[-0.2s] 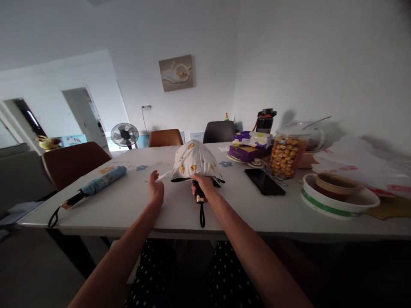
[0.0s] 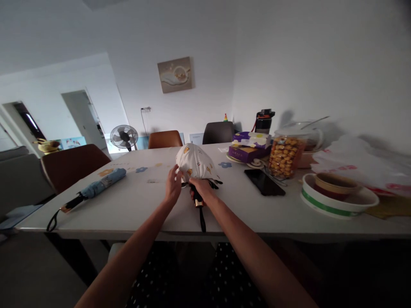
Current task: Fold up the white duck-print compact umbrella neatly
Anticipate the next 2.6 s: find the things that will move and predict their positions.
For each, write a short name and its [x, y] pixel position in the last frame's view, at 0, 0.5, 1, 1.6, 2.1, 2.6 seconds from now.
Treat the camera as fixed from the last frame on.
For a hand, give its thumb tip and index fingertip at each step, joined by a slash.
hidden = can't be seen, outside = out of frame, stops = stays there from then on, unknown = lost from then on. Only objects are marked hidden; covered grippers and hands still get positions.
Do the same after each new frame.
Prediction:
white duck-print compact umbrella: [195, 167] [186, 170] [180, 171] [185, 170] [184, 176] [181, 178]
left hand: [179, 172]/[179, 168] [175, 146]/[181, 151] [163, 145]/[163, 150] [168, 161]/[168, 161] [178, 167]/[184, 167] [177, 170]/[182, 169]
right hand: [189, 180]/[190, 186] [184, 186]/[186, 191] [186, 183]/[189, 189] [184, 180]/[187, 188] [179, 196]/[182, 198] [175, 193]/[178, 195]

